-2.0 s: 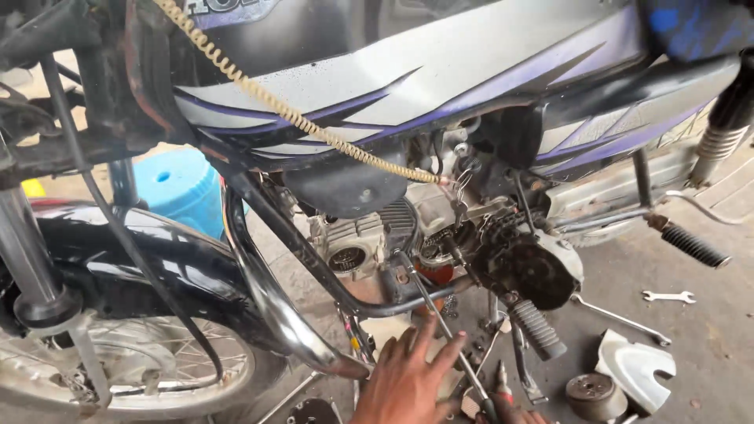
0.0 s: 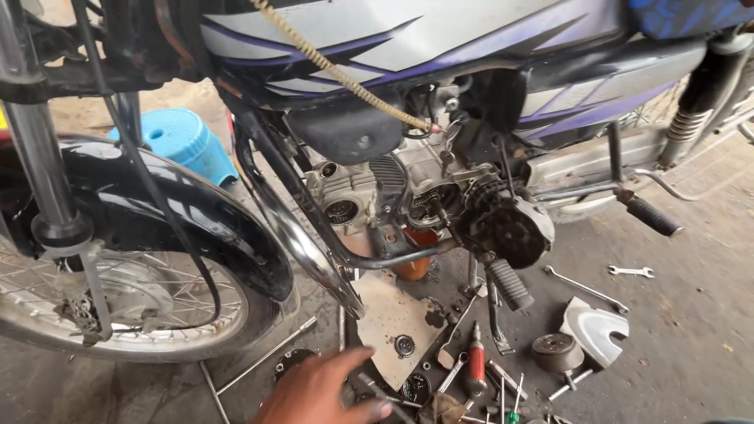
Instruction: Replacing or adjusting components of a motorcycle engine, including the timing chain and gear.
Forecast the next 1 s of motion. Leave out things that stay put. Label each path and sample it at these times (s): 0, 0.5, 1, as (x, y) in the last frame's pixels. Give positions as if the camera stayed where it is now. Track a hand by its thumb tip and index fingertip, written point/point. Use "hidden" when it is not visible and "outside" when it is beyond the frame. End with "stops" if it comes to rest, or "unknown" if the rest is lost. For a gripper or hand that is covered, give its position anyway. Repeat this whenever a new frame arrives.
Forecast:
red and clear plastic parts packet: hidden outside (443, 411)
left hand: (383, 409)/(364, 352) (356, 420)/(337, 365) (328, 362)/(308, 328)

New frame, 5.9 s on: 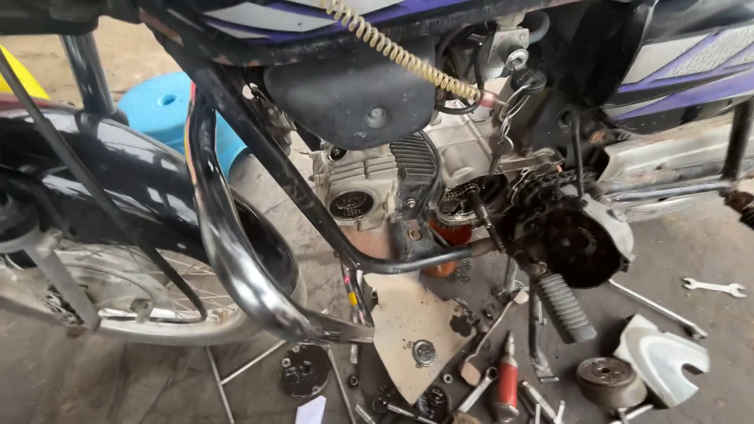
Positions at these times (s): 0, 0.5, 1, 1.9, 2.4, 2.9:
red and clear plastic parts packet: hidden hidden outside outside (432, 400) (445, 361)

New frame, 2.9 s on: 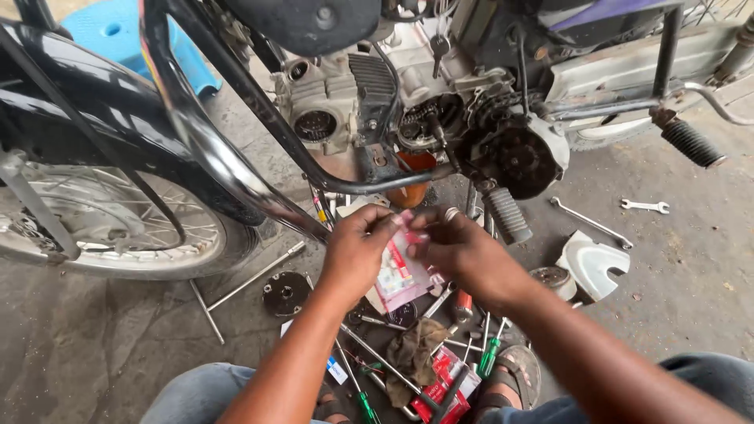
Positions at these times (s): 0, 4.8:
left hand: (400, 220)/(402, 225) (294, 246)/(273, 219)
right hand: (419, 246)/(410, 231) (414, 154)/(418, 145)

